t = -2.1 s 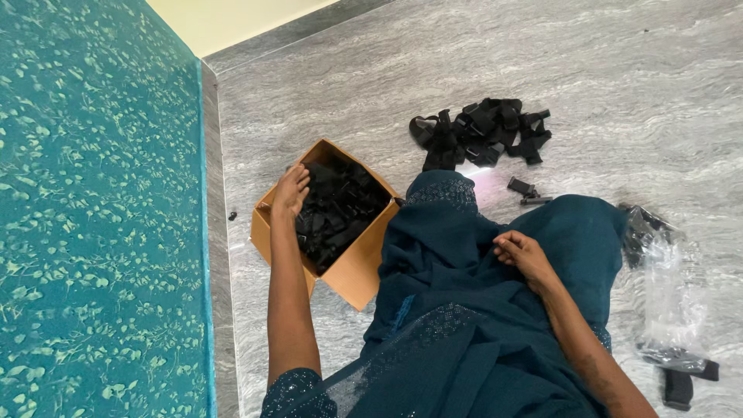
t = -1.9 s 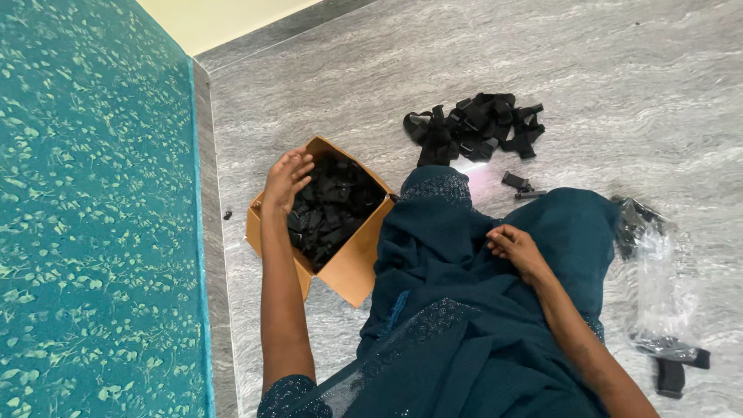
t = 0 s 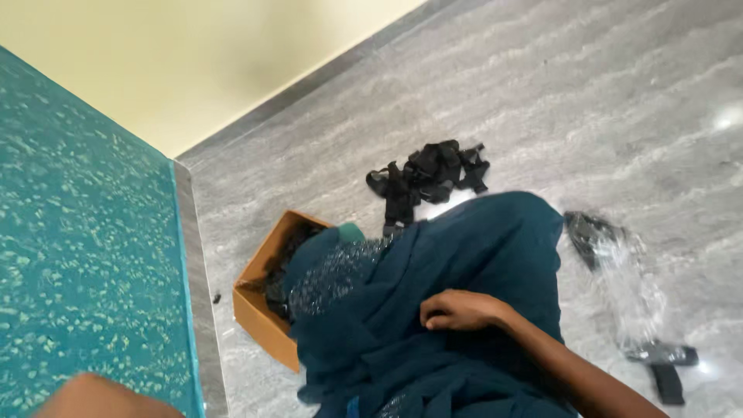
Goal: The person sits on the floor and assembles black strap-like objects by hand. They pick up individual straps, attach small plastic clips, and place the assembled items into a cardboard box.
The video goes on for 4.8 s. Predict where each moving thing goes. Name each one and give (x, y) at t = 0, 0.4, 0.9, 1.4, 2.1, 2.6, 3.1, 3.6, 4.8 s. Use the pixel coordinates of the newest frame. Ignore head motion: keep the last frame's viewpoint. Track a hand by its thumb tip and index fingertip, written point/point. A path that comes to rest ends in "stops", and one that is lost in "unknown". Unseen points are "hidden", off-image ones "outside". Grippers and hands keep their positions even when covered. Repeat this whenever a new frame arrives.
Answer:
black head strap with phone clamp: hidden hidden hidden hidden (377, 206) (351, 202) (362, 187) (369, 201) (365, 199)
left hand: (68, 337)/(33, 325) (150, 240)/(123, 227) (298, 194)/(282, 183) (401, 272)/(402, 264) (363, 204)/(364, 193) (330, 177)/(330, 164) (321, 189)/(313, 169) (348, 189)/(334, 165) (352, 182)/(355, 179)
right hand: (430, 323)/(427, 322) (463, 221)/(455, 204) (433, 239)/(427, 225) (414, 222)/(409, 209) (399, 205)/(396, 191) (369, 229)/(362, 212) (384, 196)/(383, 188) (387, 213)/(380, 205) (388, 208)/(377, 195)

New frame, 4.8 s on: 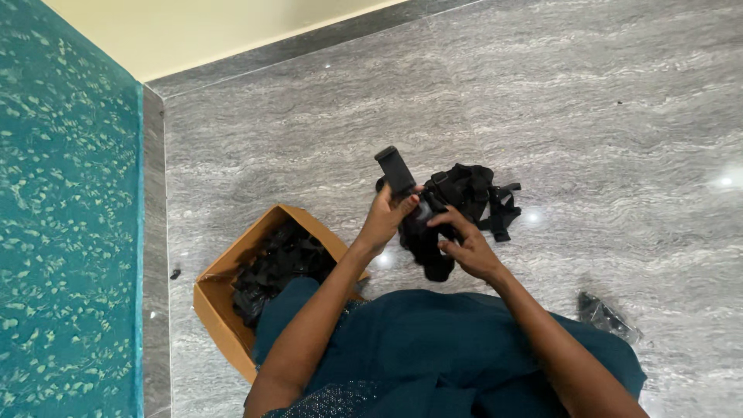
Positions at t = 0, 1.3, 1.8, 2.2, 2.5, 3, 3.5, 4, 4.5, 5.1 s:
black head strap with phone clamp: (420, 221) (429, 199) (429, 211) (425, 202) (427, 206) (433, 210) (413, 206) (422, 208) (435, 226) (432, 223)
left hand: (413, 197)/(415, 186) (424, 165)/(442, 179) (423, 161)/(434, 188) (410, 161)/(428, 178) (390, 160)/(412, 170) (410, 178)/(422, 179) (405, 169)/(415, 179) (415, 176)/(426, 190) (429, 190)/(430, 206) (419, 181)/(439, 203)
right hand: (443, 241)/(437, 222) (448, 200)/(450, 184) (441, 212)/(455, 204) (450, 192)/(446, 181) (464, 189)/(443, 187) (477, 200)/(474, 178) (434, 238)/(429, 211) (465, 202)/(458, 211) (448, 212)/(447, 230) (450, 211)/(454, 224)

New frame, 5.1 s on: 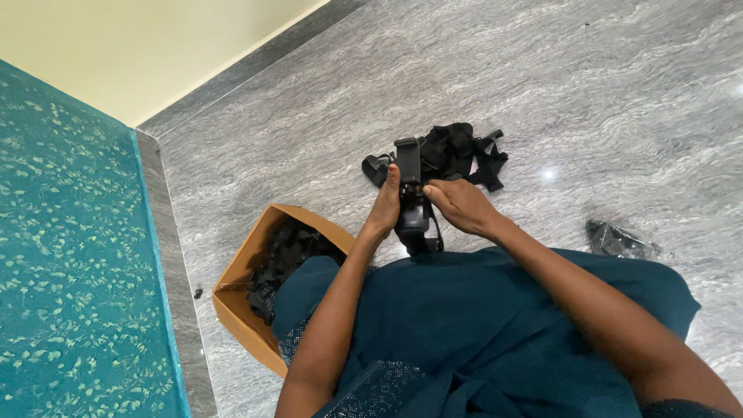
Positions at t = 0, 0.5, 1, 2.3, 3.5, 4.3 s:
black head strap with phone clamp: (413, 204) (423, 193) (445, 203) (427, 203) (441, 190) (434, 207)
left hand: (390, 167)/(418, 183) (422, 180)/(419, 191) (438, 210)/(435, 188) (429, 197)/(437, 194) (447, 205)/(429, 165) (431, 197)/(443, 185)
right hand: (426, 188)/(435, 200) (437, 168)/(430, 165) (451, 162)/(446, 154) (426, 190)/(423, 168) (447, 171)/(447, 146) (447, 176)/(437, 156)

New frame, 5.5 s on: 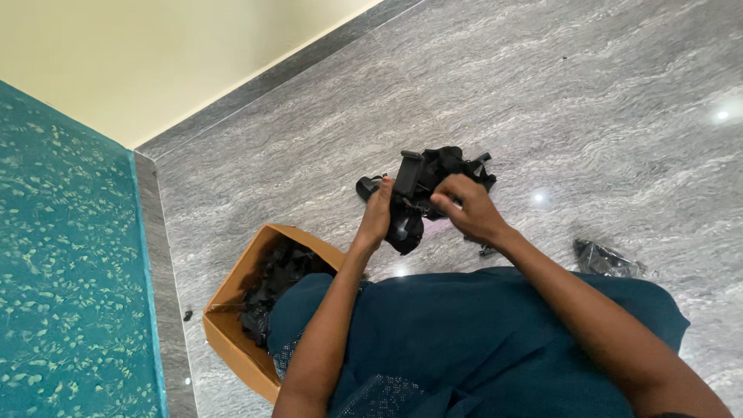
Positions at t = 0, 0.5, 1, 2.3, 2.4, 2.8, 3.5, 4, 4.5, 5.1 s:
black head strap with phone clamp: (406, 209) (409, 217) (417, 213) (416, 203) (417, 204) (420, 207) (423, 207) (418, 205) (416, 206) (405, 221)
left hand: (385, 179)/(410, 190) (397, 182)/(408, 208) (402, 190)/(409, 203) (421, 204)/(413, 191) (422, 204)/(414, 191) (426, 206)/(417, 192) (400, 190)/(414, 193) (407, 190)/(418, 194) (394, 183)/(408, 190) (387, 180)/(410, 199)
right hand: (429, 201)/(434, 193) (417, 220)/(433, 215) (430, 200)/(433, 212) (432, 197)/(434, 190) (430, 198)/(433, 191) (430, 196)/(432, 195) (424, 215)/(429, 192) (427, 212)/(431, 195) (426, 201)/(435, 181) (418, 216)/(423, 208)

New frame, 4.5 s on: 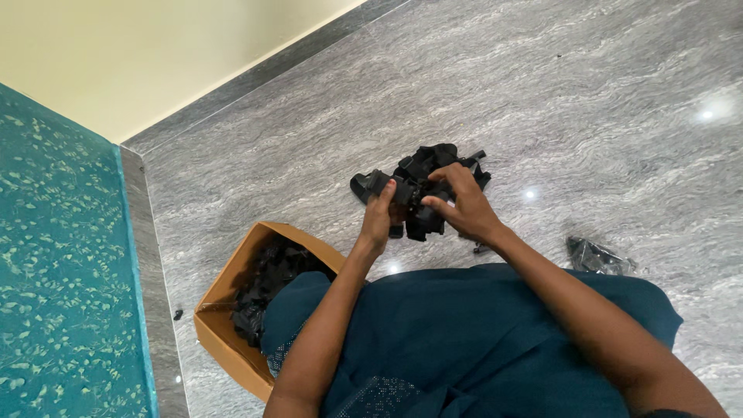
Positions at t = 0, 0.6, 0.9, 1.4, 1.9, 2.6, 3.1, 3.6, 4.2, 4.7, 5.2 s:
black head strap with phone clamp: (412, 206) (402, 220) (401, 218) (410, 207) (417, 211) (406, 215) (397, 210) (425, 203) (416, 196) (392, 213) (421, 230)
left hand: (391, 183)/(405, 190) (384, 180)/(406, 198) (380, 179)/(405, 191) (391, 180)/(406, 189) (403, 184)/(413, 193) (390, 182)/(407, 192) (370, 181)/(385, 185) (424, 214)/(404, 184) (377, 186)/(380, 189) (337, 213)/(352, 195) (385, 231)/(381, 225)
right hand: (423, 201)/(432, 180) (414, 215)/(419, 208) (414, 210)/(421, 207) (419, 206)/(427, 197) (419, 209)/(427, 205) (416, 214)/(423, 208) (422, 196)/(420, 204) (429, 205)/(429, 182) (432, 175)/(433, 159) (413, 220)/(415, 200) (428, 200)/(426, 209)

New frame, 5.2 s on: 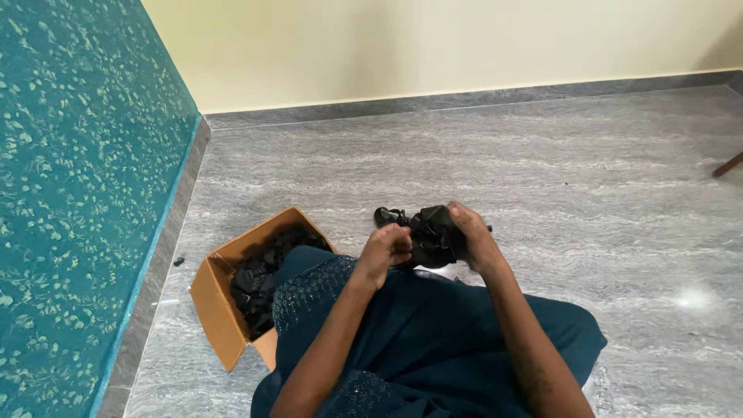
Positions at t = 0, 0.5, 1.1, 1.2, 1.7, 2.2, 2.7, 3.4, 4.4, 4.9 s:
black head strap with phone clamp: (434, 238) (453, 236) (456, 213) (459, 213) (441, 210) (442, 234) (456, 254) (474, 266) (455, 267) (460, 264)
left hand: (407, 230)/(402, 230) (448, 225)/(458, 183) (453, 180)/(477, 159) (460, 182)/(480, 160) (413, 193)/(416, 174) (410, 200)/(408, 175) (419, 229)/(423, 226) (449, 283)/(451, 252) (454, 269)/(440, 277) (453, 268)/(441, 282)
right hand: (453, 210)/(445, 221) (468, 183)/(451, 189) (442, 239)/(461, 218) (441, 237)/(450, 225) (479, 236)/(482, 240) (470, 246)/(465, 246) (494, 246)/(472, 248) (503, 258)/(476, 247) (461, 258)/(465, 246) (463, 255)/(469, 245)

